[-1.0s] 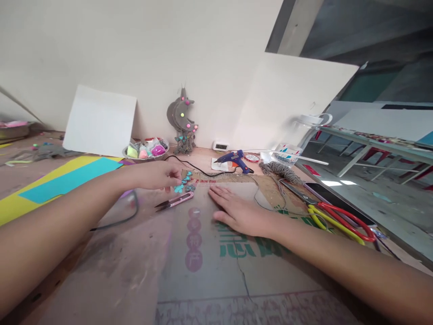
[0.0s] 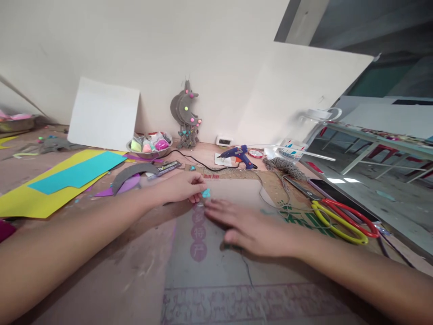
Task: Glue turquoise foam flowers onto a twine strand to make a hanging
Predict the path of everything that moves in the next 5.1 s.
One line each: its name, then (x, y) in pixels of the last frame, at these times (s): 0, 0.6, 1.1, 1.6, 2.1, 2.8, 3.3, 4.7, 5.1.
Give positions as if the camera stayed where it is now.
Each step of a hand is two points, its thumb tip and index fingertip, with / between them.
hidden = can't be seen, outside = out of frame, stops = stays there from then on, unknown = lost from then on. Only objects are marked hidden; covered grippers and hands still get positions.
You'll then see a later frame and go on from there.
turquoise foam flower: (206, 193) (210, 200) (211, 200) (223, 199) (226, 193) (223, 192) (224, 192) (219, 186) (219, 187)
blue hot glue gun: (238, 154) (238, 154) (238, 154) (238, 154) (238, 154) (238, 154) (238, 153) (264, 184) (259, 192)
left hand: (211, 188)/(204, 192) (211, 193)/(207, 197) (214, 193)/(211, 198) (222, 196)/(227, 193) (223, 196)/(223, 203) (220, 191)/(215, 198) (221, 191)/(216, 199) (214, 186)/(211, 193) (215, 187)/(210, 194)
right hand: (227, 247)/(204, 217) outside (258, 226)/(242, 243) (226, 198)/(224, 202) (231, 192)/(232, 201) (238, 182)/(239, 189) (244, 163)/(247, 155) (257, 190)/(249, 192) (251, 198)/(250, 202)

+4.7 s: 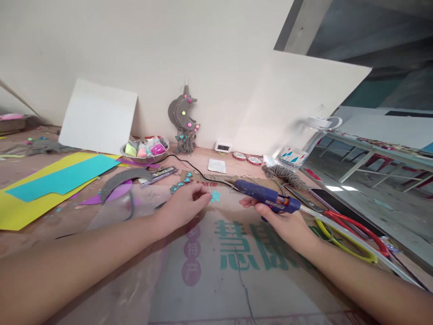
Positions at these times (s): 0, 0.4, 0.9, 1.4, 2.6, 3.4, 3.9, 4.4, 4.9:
blue hot glue gun: (264, 195) (258, 203) (253, 204) stops
right hand: (256, 202)/(247, 202) (250, 210)/(248, 214) (246, 212)/(247, 213) stops

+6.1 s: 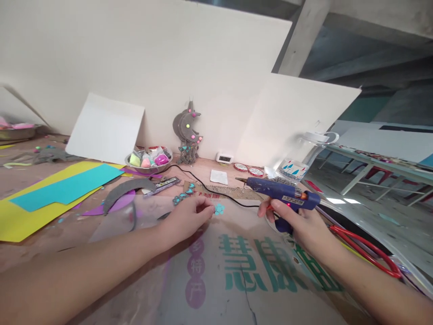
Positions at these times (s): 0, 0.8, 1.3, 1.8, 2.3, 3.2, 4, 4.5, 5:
blue hot glue gun: (281, 191) (232, 169) stops
short piece of twine: hidden hidden hidden hidden (254, 188) (229, 215) (228, 214) (221, 218) (223, 214)
right hand: (272, 198)/(263, 211) (232, 175)/(236, 179) (254, 187)/(256, 188) (254, 192)/(255, 191) (256, 187)/(254, 189) (235, 213)/(234, 222) (233, 215)/(233, 224) (227, 219)/(224, 229) (226, 214)/(224, 223)

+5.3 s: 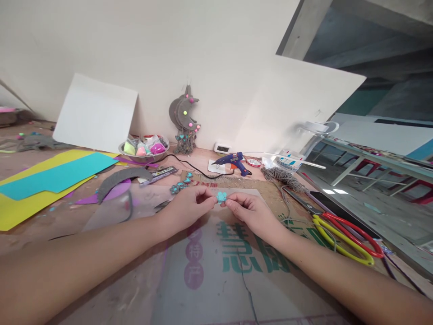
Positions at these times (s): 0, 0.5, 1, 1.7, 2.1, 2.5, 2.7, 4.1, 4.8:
turquoise foam flower: (221, 196) (221, 197) (220, 197) (221, 197) (221, 199) (221, 198) (220, 199) (221, 200) (223, 210)
left hand: (216, 200)/(214, 207) (215, 201)/(212, 208) (214, 202)/(212, 208) (215, 202)/(213, 210) (215, 203)/(215, 210) (217, 206)/(216, 210) (215, 203)/(215, 211) (215, 205)/(211, 213) (217, 212)/(213, 220)

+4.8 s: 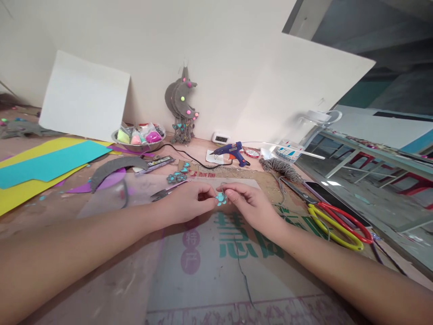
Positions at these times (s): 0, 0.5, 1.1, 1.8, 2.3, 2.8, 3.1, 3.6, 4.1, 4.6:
left hand: (215, 201)/(210, 209) (214, 200)/(214, 207) (215, 199)/(216, 208) (217, 198)/(217, 203) (216, 194)/(211, 200) (215, 193)/(209, 198) (214, 194)/(209, 198) (217, 194)/(213, 200) stops
right hand: (227, 192)/(222, 196) (222, 196)/(221, 205) (224, 193)/(224, 205) (224, 194)/(225, 204) (231, 187)/(226, 199) (261, 175)/(251, 188) (228, 194)/(228, 185) (227, 191)/(223, 198) (224, 195)/(221, 203) (225, 195)/(222, 202)

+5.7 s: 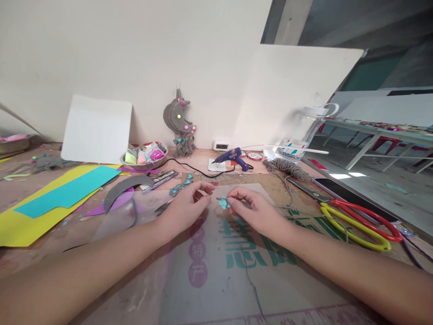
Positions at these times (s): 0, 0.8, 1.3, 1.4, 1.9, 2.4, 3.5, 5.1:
turquoise foam flower: (223, 204) (223, 203) (225, 211) (225, 208) (224, 207) (222, 208) (221, 205) (228, 220)
left hand: (211, 195)/(213, 194) (221, 205)/(223, 206) (219, 210)/(218, 217) (218, 208)/(217, 215) (221, 206)/(220, 210) (219, 204)/(217, 213) (218, 201)/(217, 211) (221, 219)/(224, 223)

